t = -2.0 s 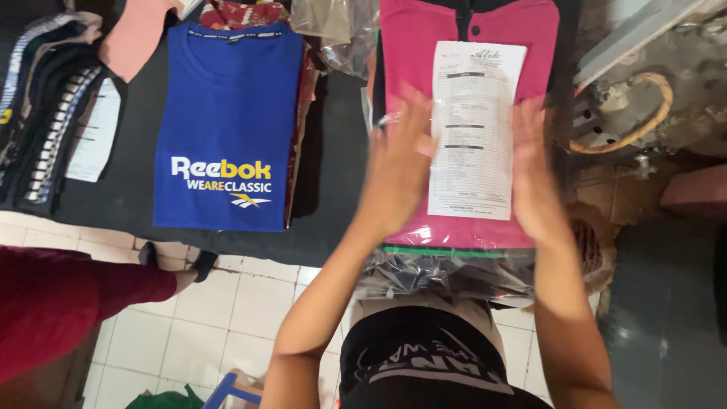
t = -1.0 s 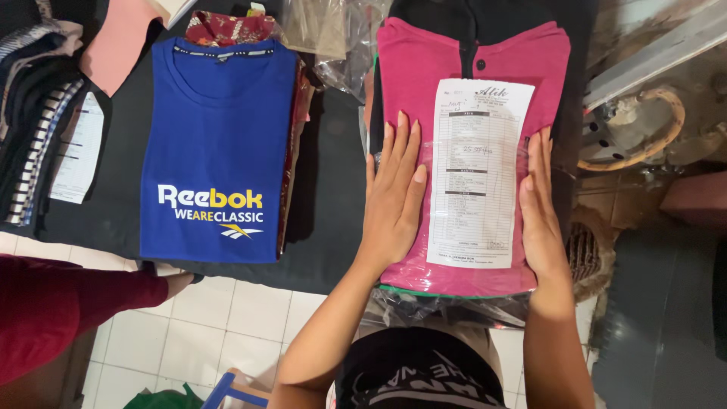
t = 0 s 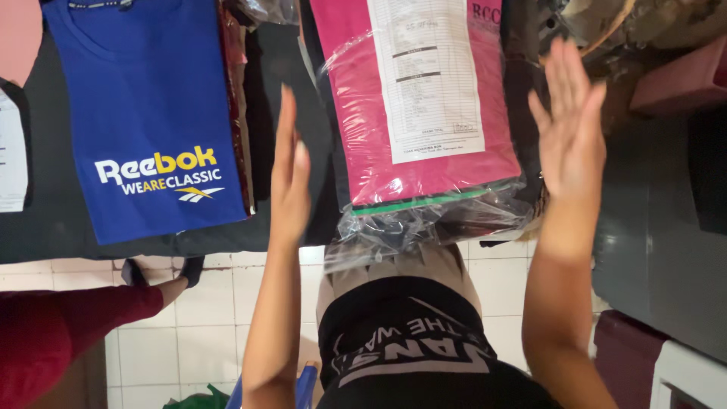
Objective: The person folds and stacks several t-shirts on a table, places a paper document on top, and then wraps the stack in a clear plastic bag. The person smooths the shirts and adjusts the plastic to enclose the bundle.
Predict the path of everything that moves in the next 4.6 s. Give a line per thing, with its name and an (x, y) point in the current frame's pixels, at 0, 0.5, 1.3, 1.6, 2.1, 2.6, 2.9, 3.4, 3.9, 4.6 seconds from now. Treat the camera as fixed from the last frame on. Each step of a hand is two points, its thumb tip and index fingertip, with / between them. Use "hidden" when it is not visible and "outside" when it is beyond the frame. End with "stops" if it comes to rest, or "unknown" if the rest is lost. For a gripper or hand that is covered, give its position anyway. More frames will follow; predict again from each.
large clear plastic bag: (429, 170) (437, 179) (440, 225) (443, 241) (443, 258) (439, 252) (438, 250) (439, 247) (442, 242) (442, 222)
left hand: (309, 153)/(293, 106) (375, 281)/(347, 251) (350, 324)/(354, 313) (347, 345)/(349, 333) (340, 381)/(341, 362) (338, 376)/(342, 370) (335, 379)/(338, 365) (335, 386)/(336, 372) (338, 397)/(338, 377) (292, 374)/(296, 345)
right hand: (599, 99)/(561, 54) (541, 227)/(528, 220) (565, 281)/(558, 286) (579, 301)/(572, 301) (594, 323)/(591, 316) (589, 324)/(585, 315) (595, 326)/(591, 317) (591, 337)/(589, 326) (591, 334)/(587, 324) (645, 313)/(611, 299)

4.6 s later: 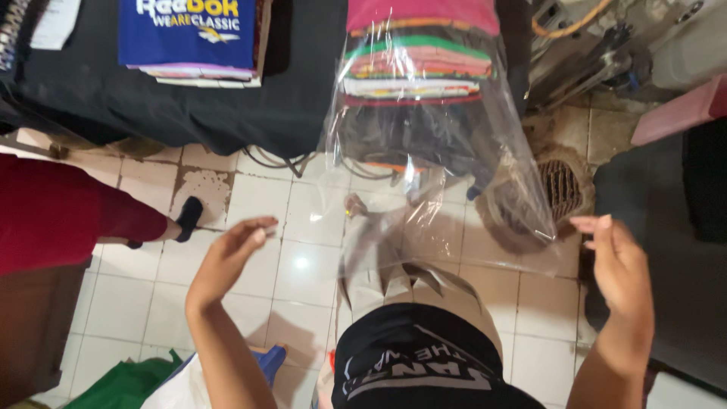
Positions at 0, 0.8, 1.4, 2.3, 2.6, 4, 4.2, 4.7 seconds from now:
large clear plastic bag: (426, 136) (421, 129) (421, 115) (420, 127) (422, 134) (427, 239) (439, 259) (439, 204)
left hand: (266, 231)/(275, 218) (323, 108)/(339, 131) (327, 117)/(342, 138) (319, 161)/(333, 171) (318, 176)/(332, 186) (299, 281)/(313, 274) (293, 257)/(296, 230) (254, 136)/(265, 129)
right hand: (601, 215)/(575, 217) (512, 106)/(498, 121) (507, 117)/(502, 129) (512, 158)/(507, 168) (513, 175)/(508, 185) (593, 280)/(575, 286) (612, 238)/(605, 245) (652, 148)/(649, 155)

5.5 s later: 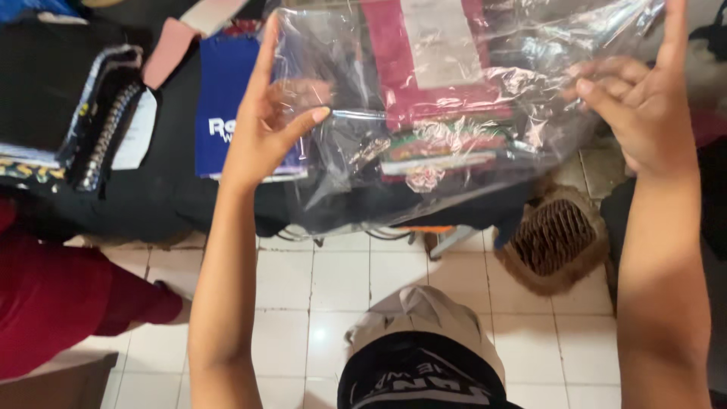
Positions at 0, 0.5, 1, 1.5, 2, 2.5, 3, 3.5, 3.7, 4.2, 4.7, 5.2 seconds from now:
large clear plastic bag: (454, 102) (484, 42) outside (469, 62) (459, 66) (438, 104) (441, 91) (423, 68) (416, 47) (504, 74) (501, 47) (499, 57)
left hand: (322, 117)/(270, 29) (331, 11)/outside outside (331, 96)/(340, 87) (316, 87)/(332, 103) (327, 120)/(335, 135) (347, 123)/(340, 121) (355, 114)/(306, 85) (355, 105)/(302, 80) (415, 103)/(379, 13) (456, 67)/(445, 69) (464, 87)/(466, 43)
right hand: (593, 95)/(677, 14) outside outside (595, 81)/(588, 69) (582, 39)/(566, 44) (530, 65)/(527, 70) (538, 22)/outside (403, 108)/(401, 44) (429, 109)/(426, 11) (481, 108)/(481, 96) (528, 77)/(540, 61) (534, 78)/(547, 59)

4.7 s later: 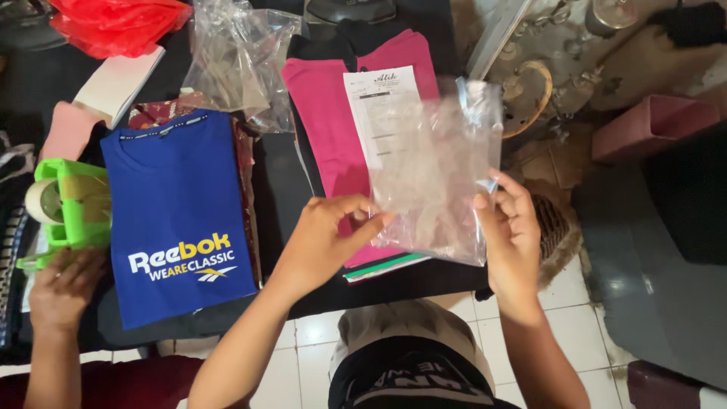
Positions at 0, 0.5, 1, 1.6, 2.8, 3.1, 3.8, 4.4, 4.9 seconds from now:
large clear plastic bag: (437, 176) (438, 184) (434, 194) (425, 225) (358, 247) (272, 291) (253, 200) (264, 193) (270, 212)
crumpled clear plastic bag: (244, 62) (244, 62) (244, 62) (244, 62) (244, 62) (244, 62) (244, 62) (244, 62) (232, 45)
left hand: (386, 223)/(375, 216) (398, 248)/(394, 193) (398, 238)/(383, 190) (367, 224)/(373, 211) (334, 241)/(295, 225) (264, 261)/(246, 245) (188, 208)/(182, 186) (228, 222)/(213, 183) (189, 204)/(171, 150)
right hand: (473, 203)/(485, 177) (481, 194)/(494, 160) (482, 205)/(495, 153) (480, 211)/(466, 200) (394, 309)/(397, 203) (322, 309)/(301, 288) (257, 239)/(270, 212) (259, 208)/(263, 178) (246, 106)/(240, 64)

